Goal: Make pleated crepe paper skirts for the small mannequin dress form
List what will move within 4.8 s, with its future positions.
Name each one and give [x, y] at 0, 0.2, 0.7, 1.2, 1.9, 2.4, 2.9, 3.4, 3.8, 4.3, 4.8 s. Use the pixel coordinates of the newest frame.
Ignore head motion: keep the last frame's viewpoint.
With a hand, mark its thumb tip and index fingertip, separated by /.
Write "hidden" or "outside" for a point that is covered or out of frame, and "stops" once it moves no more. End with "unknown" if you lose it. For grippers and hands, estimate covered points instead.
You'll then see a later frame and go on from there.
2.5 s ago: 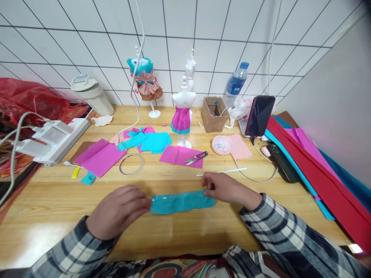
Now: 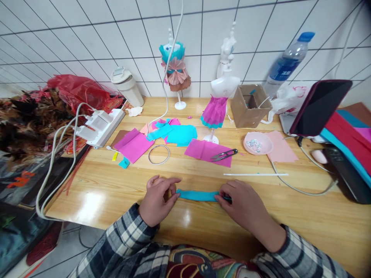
teal crepe paper strip: [199, 196] [199, 195] [205, 195] [208, 195] [211, 195] [207, 192] [204, 190] [205, 190] [203, 191] [204, 190] [202, 187]
left hand: [176, 194]/[180, 182] [176, 193]/[180, 183] [199, 220]/[208, 199] [211, 243]/[213, 199] [205, 233]/[213, 198] [211, 240]/[213, 197] [216, 243]/[211, 192] [217, 239]/[211, 194] [217, 239]/[212, 194] [218, 242]/[213, 194] [215, 236]/[208, 192]
right hand: [218, 195]/[223, 199] [219, 193]/[225, 199] [219, 192]/[224, 197] [227, 205]/[226, 204] [236, 201]/[234, 199] [234, 192]/[241, 201] [232, 188]/[239, 197] [233, 193]/[237, 197] [216, 195]/[218, 191] [218, 191]/[220, 193] [218, 187]/[220, 187]

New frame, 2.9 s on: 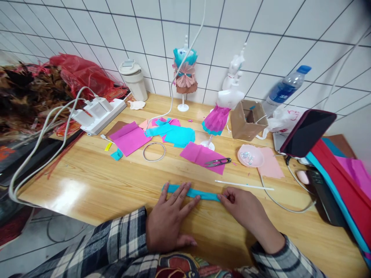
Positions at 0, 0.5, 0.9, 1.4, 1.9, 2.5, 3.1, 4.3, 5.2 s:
left hand: [199, 248]/[200, 196] [200, 243]/[201, 198] [200, 244]/[201, 199] [201, 246]/[202, 199] [199, 240]/[198, 196] [199, 239]/[196, 194] [198, 237]/[201, 195] [202, 237]/[203, 195] [193, 237]/[197, 198]
right hand: [221, 195]/[227, 205] [222, 200]/[225, 205] [206, 199]/[208, 196] [208, 196]/[209, 198] [208, 193]/[210, 192] [212, 193]/[217, 198] [210, 195]/[215, 198] [218, 193]/[218, 186] [213, 200]/[217, 195]

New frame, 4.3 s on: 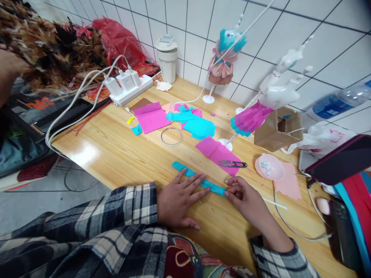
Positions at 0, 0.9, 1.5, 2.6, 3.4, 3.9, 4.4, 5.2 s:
teal crepe paper strip: [203, 183] [199, 184] [198, 184] [198, 183] [201, 191] [209, 192] [221, 195] [202, 194]
left hand: [202, 229]/[210, 190] [192, 225]/[203, 192] [193, 225]/[205, 191] [199, 221]/[206, 188] [209, 200]/[207, 197] [208, 196]/[201, 195] [218, 199]/[206, 200] [204, 185]/[200, 186]
right hand: [225, 193]/[227, 187] [219, 198]/[223, 194] [219, 199]/[226, 197] [220, 189]/[222, 191] [216, 201]/[214, 193] [217, 196]/[214, 194] [235, 201]/[223, 186] [220, 199]/[217, 188]

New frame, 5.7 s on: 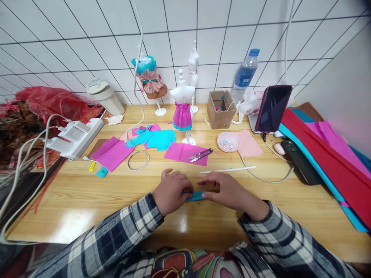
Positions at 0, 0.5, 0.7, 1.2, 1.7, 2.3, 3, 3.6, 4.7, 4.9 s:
teal crepe paper strip: [195, 196] [198, 195] [198, 196] [198, 196] [200, 195] [193, 196] [188, 199] [191, 199] [175, 206] [181, 198]
left hand: [191, 195]/[192, 194] [190, 192]/[191, 192] [191, 192]/[192, 194] [191, 192]/[196, 193] [185, 198]/[196, 195] [184, 204]/[193, 195] [185, 197]/[188, 197] [182, 200]/[188, 199] [170, 215]/[174, 200] [171, 197]/[174, 197]
right hand: [202, 198]/[198, 186] [207, 193]/[206, 193] [207, 194]/[206, 195] [209, 194]/[204, 195] [218, 195]/[206, 192] [208, 206]/[196, 195] [193, 197]/[192, 196] [203, 202]/[192, 198] [179, 205]/[184, 201] [185, 192]/[186, 185]

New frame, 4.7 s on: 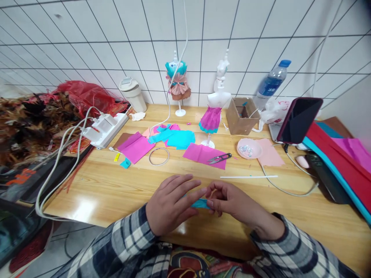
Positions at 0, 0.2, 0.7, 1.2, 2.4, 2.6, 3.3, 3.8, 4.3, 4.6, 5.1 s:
teal crepe paper strip: [201, 203] [206, 196] [202, 194] [203, 195] [201, 190] [200, 192] [196, 188] [194, 184] [197, 190] [241, 153] [241, 153]
magenta crepe paper rectangle: [205, 156] [205, 156] [205, 156] [205, 156] [205, 156] [205, 156] [205, 156] [205, 156] [205, 156] [202, 157] [195, 176]
black thread snips: [220, 158] [220, 158] [220, 158] [220, 158] [220, 158] [220, 158] [220, 158] [220, 158] [220, 158] [215, 163] [198, 167]
left hand: [195, 211]/[201, 196] [196, 194]/[198, 195] [198, 194]/[199, 196] [197, 193]/[197, 197] [191, 190]/[187, 200] [195, 194]/[192, 202] [189, 187]/[185, 198] [183, 179]/[177, 194] [178, 180]/[180, 182] [193, 168]/[199, 162] [185, 192]/[189, 192]
right hand: [205, 203]/[207, 199] [211, 191]/[209, 184] [209, 193]/[205, 193] [212, 191]/[208, 195] [226, 184]/[224, 169] [200, 197]/[197, 187] [204, 188]/[203, 187] [212, 187]/[210, 190] [225, 168]/[218, 163] [225, 165]/[217, 162] [205, 171]/[199, 168]

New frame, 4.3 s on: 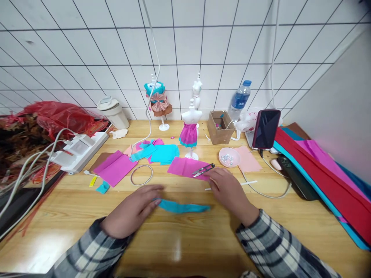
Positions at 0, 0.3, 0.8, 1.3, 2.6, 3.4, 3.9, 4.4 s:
teal crepe paper strip: [183, 208] [224, 162] stops
thin white tape backing strip: [242, 184] [242, 184] [242, 184] [242, 184] [242, 184] [222, 117] hidden hidden
magenta crepe paper rectangle: [188, 168] [188, 170] [181, 191] [181, 192] [187, 192] stops
black thread snips: [203, 170] [201, 175] [183, 182] [185, 181] stops
thin white tape roll: [142, 175] [142, 175] [142, 175] [142, 175] [143, 173] [138, 180] [165, 174] [178, 181]
left hand: [162, 200]/[164, 201] [179, 183]/[184, 176] [171, 211]/[176, 211] [167, 212]/[171, 215] [141, 188]/[142, 179] [138, 189]/[144, 190] [171, 187]/[176, 185] [185, 194]/[193, 186]
right hand: [210, 180]/[203, 176] [210, 176]/[202, 174] [190, 185]/[184, 183] [192, 181]/[186, 177] [225, 206]/[223, 210] [224, 117]/[223, 116] [196, 192]/[195, 177] [187, 191]/[189, 185]

